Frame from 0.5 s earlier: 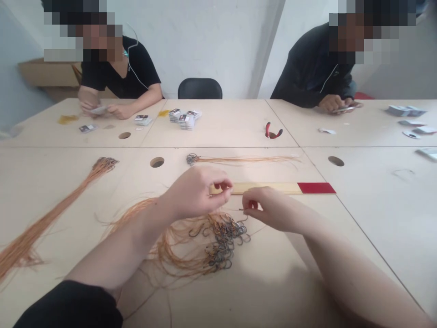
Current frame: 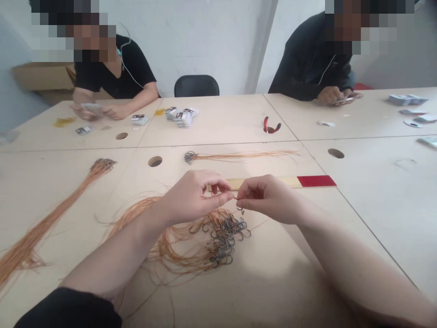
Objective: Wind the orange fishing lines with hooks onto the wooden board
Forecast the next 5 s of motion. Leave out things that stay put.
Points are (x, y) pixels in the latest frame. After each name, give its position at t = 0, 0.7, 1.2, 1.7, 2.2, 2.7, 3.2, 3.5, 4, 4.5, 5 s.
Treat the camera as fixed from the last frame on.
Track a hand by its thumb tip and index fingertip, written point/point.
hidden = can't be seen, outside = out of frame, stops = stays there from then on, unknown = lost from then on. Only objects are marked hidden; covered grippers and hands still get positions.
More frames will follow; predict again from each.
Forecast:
fishing hook with orange line: (240, 206) (240, 208) (235, 191) (227, 184) (213, 180) stops
left hand: (231, 195)/(231, 193) (234, 207)/(237, 213) (233, 194)/(233, 195) (221, 183)/(221, 180) (214, 193)/(213, 181) (211, 191)/(217, 177) (210, 189)/(216, 178) stops
right hand: (237, 203)/(241, 204) (236, 206)/(234, 191) (238, 200)/(235, 189) (229, 185)/(229, 187) (220, 177)/(215, 180) (216, 178)/(211, 180) (216, 181)/(214, 184) (222, 177)/(216, 175) (213, 175)/(208, 174) (213, 176)/(208, 175) (221, 176)/(219, 174)

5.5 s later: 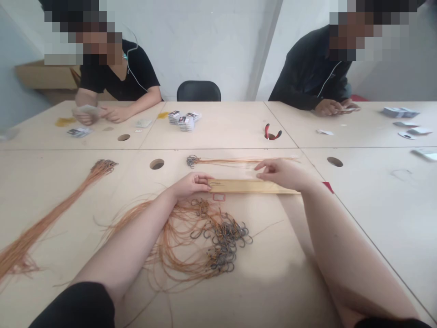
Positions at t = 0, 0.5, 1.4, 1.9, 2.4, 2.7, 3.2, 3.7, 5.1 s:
left hand: (212, 190)/(217, 181) (210, 188)/(215, 179) (211, 189)/(216, 180) (212, 189)/(217, 179) (211, 184)/(215, 177) (211, 188)/(216, 179) (213, 187)/(217, 187) stops

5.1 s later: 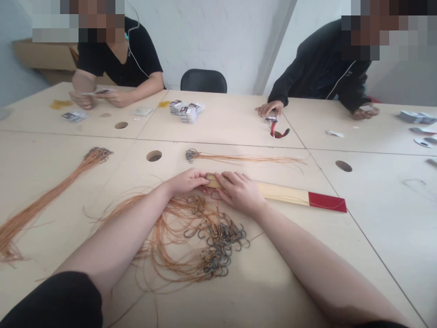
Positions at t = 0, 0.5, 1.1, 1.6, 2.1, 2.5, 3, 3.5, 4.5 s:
right hand: (219, 189)/(216, 174) (220, 189)/(216, 174) (219, 189)/(216, 174) (220, 189)/(216, 174) (218, 174)/(216, 173) (212, 173)/(216, 179) (214, 174)/(219, 185) (215, 177)/(220, 184) (215, 178)/(220, 182)

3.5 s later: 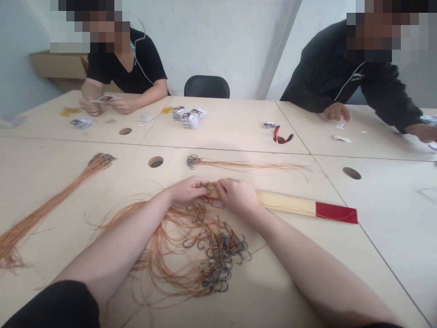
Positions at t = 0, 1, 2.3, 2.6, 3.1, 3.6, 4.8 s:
wooden board with red end: (281, 202) (281, 202) (281, 202) (281, 203) (288, 204) (290, 207) (278, 195)
left hand: (213, 194)/(218, 196) (212, 195)/(218, 196) (212, 195)/(215, 197) (212, 195)/(216, 197) (214, 195)/(217, 195) (211, 190)/(218, 186) (214, 196)/(214, 198)
right hand: (216, 184)/(221, 191) (217, 185)/(221, 189) (218, 186)/(222, 189) (218, 186)/(222, 189) (222, 190)/(226, 192) (219, 193)/(223, 191) (222, 188)/(222, 189)

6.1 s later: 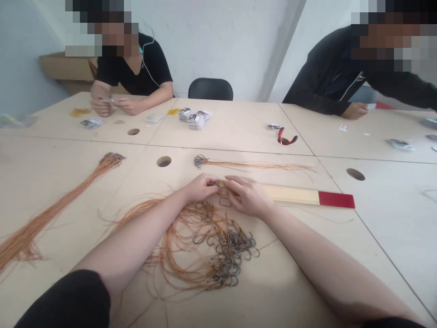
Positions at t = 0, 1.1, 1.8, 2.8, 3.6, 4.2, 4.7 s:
wooden board with red end: (285, 194) (314, 206) (340, 189) (309, 189) (281, 198) stops
fishing hook with orange line: (223, 185) (228, 184) (268, 188) (226, 194) (219, 192) (219, 191) (219, 179)
left hand: (220, 191)/(222, 194) (224, 188)/(222, 196) (226, 192)/(220, 200) (221, 199)/(219, 198) (208, 165)/(208, 171) (201, 162)/(203, 167) (209, 170)/(209, 165)
right hand: (230, 193)/(223, 186) (233, 192)/(236, 190) (283, 194)/(273, 192) (234, 206)/(239, 202) (222, 202)/(221, 196) (223, 199)/(220, 200) (229, 192)/(219, 183)

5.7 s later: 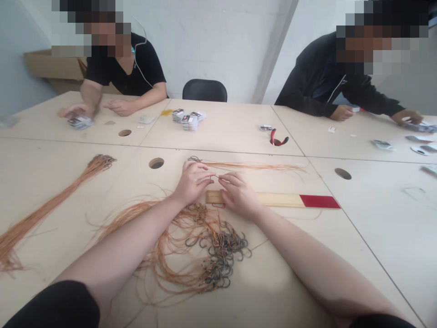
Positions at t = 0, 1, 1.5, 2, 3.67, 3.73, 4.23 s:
fishing hook with orange line: (211, 178) (208, 171) (196, 162) (196, 163) hidden hidden hidden
left hand: (213, 180)/(216, 174) (209, 174)/(211, 170) (195, 165)/(197, 161) (194, 165)/(193, 163) (200, 176)/(197, 176) (201, 177)/(198, 179) (211, 188)/(203, 194)
right hand: (224, 190)/(215, 182) (274, 186)/(279, 194) (296, 172)/(303, 180) (299, 173)/(301, 175) unknown

